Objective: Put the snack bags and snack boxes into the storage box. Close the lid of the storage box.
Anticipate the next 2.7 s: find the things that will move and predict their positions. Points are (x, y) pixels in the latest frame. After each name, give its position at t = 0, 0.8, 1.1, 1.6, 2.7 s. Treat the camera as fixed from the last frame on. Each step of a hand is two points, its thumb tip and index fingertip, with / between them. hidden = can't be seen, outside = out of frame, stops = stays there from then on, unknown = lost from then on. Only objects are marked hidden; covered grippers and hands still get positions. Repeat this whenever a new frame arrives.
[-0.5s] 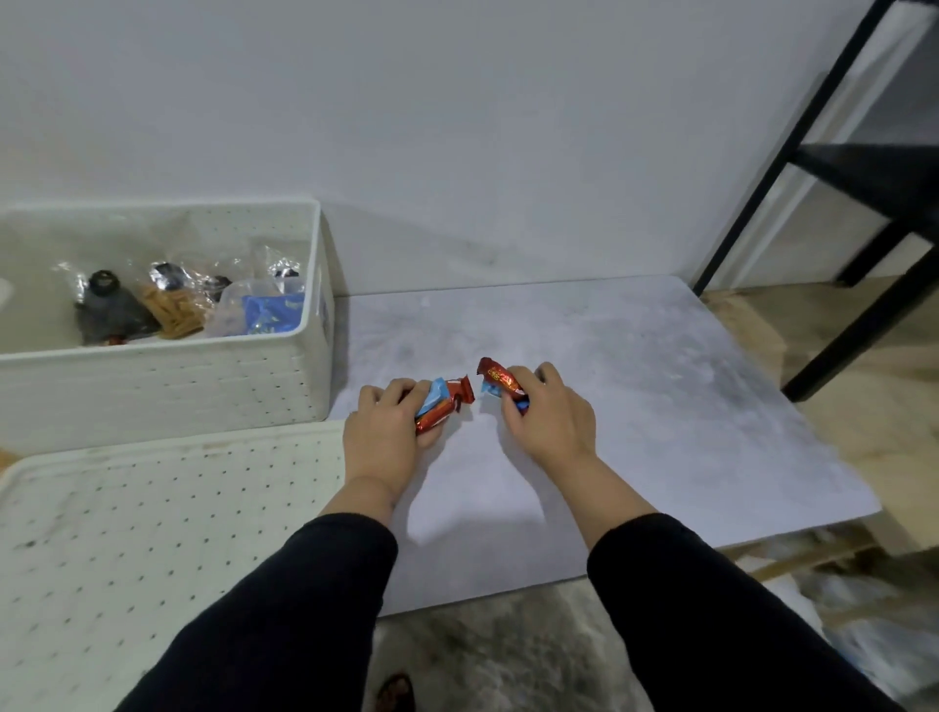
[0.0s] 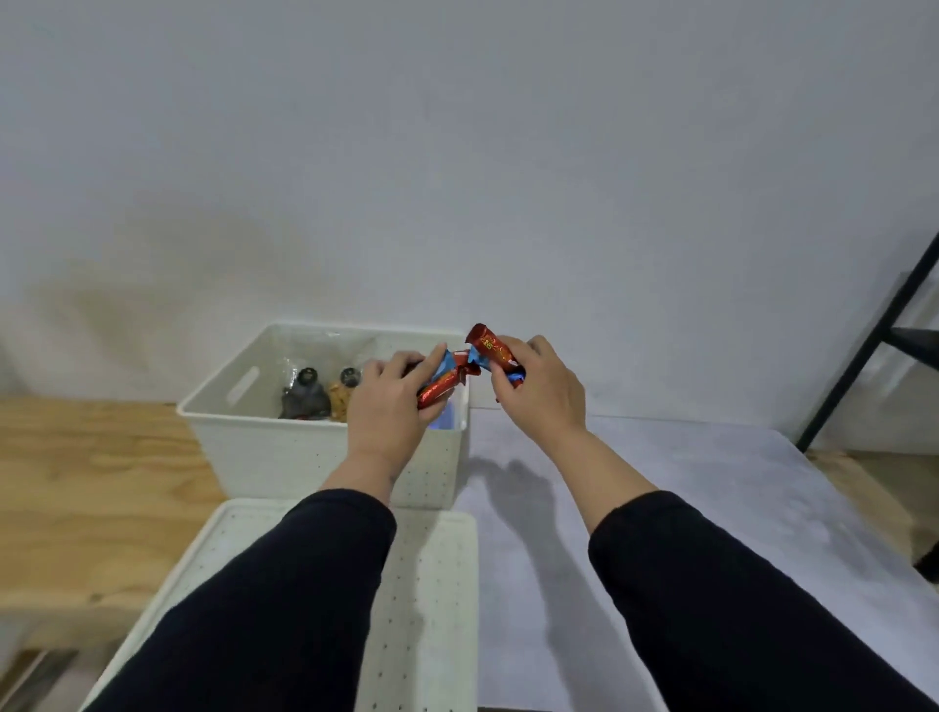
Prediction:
bunch of red and blue snack packets: (445, 379) (267, 415) (271, 410) hidden hidden
bunch of red and blue snack packets: (496, 355) (294, 406) (306, 416) hidden hidden
white perforated storage box lid: (384, 602) (384, 602) (384, 602) (384, 602) (272, 661)
left hand: (442, 401)/(438, 352) (280, 399)/(285, 362) (276, 388)/(279, 366) (243, 478)/(250, 453) (206, 654)/(174, 610)
right hand: (495, 362)/(493, 338) (282, 376)/(304, 370) (273, 358)/(301, 356) (307, 472)/(331, 445) (398, 631)/(448, 594)

